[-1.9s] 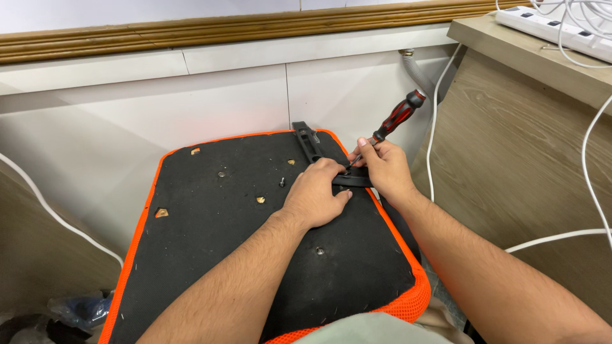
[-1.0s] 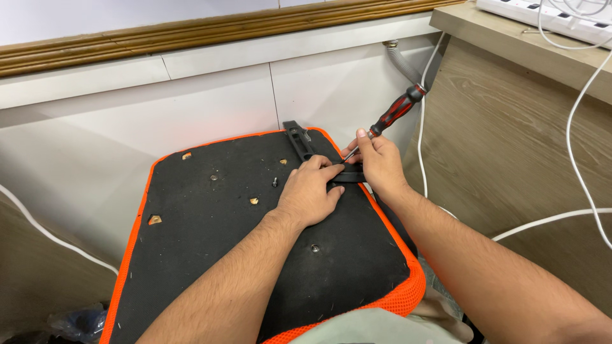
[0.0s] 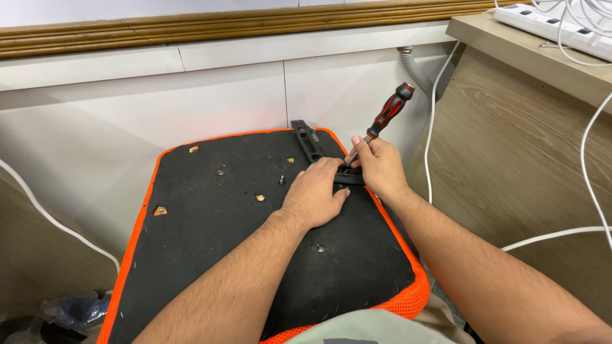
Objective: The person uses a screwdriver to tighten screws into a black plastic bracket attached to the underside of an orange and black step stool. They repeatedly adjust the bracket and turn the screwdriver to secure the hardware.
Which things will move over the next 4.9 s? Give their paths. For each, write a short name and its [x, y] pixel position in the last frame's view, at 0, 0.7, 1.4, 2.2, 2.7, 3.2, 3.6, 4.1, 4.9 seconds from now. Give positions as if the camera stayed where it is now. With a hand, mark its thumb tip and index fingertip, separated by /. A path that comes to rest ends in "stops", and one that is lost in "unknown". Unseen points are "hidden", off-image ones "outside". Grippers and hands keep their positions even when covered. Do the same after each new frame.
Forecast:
red and black screwdriver: [381, 121] [356, 114] [353, 115] [363, 116] [346, 115] [355, 111] [366, 114] [355, 113] [379, 126]
left hand: [347, 194]/[340, 163] [341, 188]/[327, 163] [338, 185]/[323, 169] [346, 193]/[336, 167] [346, 194]/[336, 169] [346, 193]/[341, 170] [347, 193]/[343, 169] [348, 194]/[343, 170] [337, 186]/[334, 164]
right hand: [355, 138]/[352, 158] [344, 140]/[350, 153] [341, 141]/[341, 154] [341, 147]/[346, 153] [339, 155]/[349, 159] [343, 150]/[349, 156] [346, 151]/[348, 154] [343, 156]/[342, 155] [344, 160]/[349, 160]

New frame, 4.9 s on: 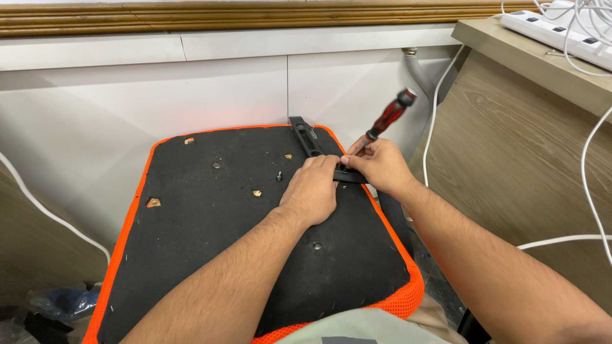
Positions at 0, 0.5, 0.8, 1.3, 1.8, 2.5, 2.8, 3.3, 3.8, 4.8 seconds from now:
red and black screwdriver: [381, 125] [382, 120] [394, 128] [392, 125] [379, 121] [353, 117] [358, 112] [362, 113] stops
right hand: [345, 158]/[349, 159] [350, 157]/[352, 158] [351, 157]/[351, 158] [347, 155]/[348, 155] [343, 157]/[346, 159] [336, 162]/[355, 160] [339, 157]/[349, 156] [337, 157]/[346, 160] [337, 157]/[345, 159] [365, 91]/[365, 79]

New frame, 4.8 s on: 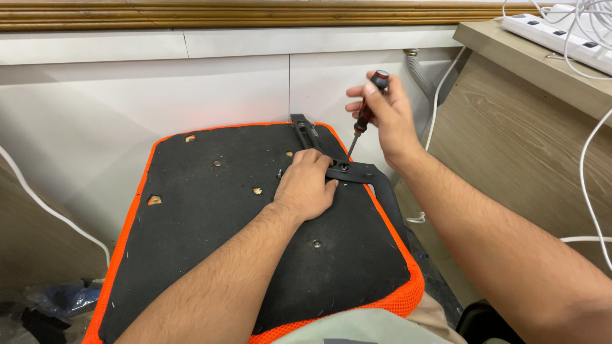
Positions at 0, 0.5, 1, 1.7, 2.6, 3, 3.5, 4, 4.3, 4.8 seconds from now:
red and black screwdriver: [364, 117] [360, 117] [353, 116] [351, 116] [364, 112] [357, 117] [353, 118] [347, 117] [357, 119] [355, 116]
left hand: [335, 183]/[328, 162] [334, 183]/[328, 162] [335, 183]/[329, 163] [335, 184]/[328, 163] [328, 180]/[320, 157] [340, 187]/[336, 163] [339, 186]/[336, 166] [340, 187]/[335, 164] [343, 194]/[336, 163] [347, 202]/[335, 161]
right hand: [368, 90]/[368, 78] [364, 74]/[360, 75] [359, 70]/[347, 71] [349, 73]/[350, 79] [385, 54]/[367, 72] [372, 61]/[355, 80] [355, 68]/[346, 83] [348, 74]/[334, 79] [361, 71]/[358, 76] [353, 74]/[347, 80]

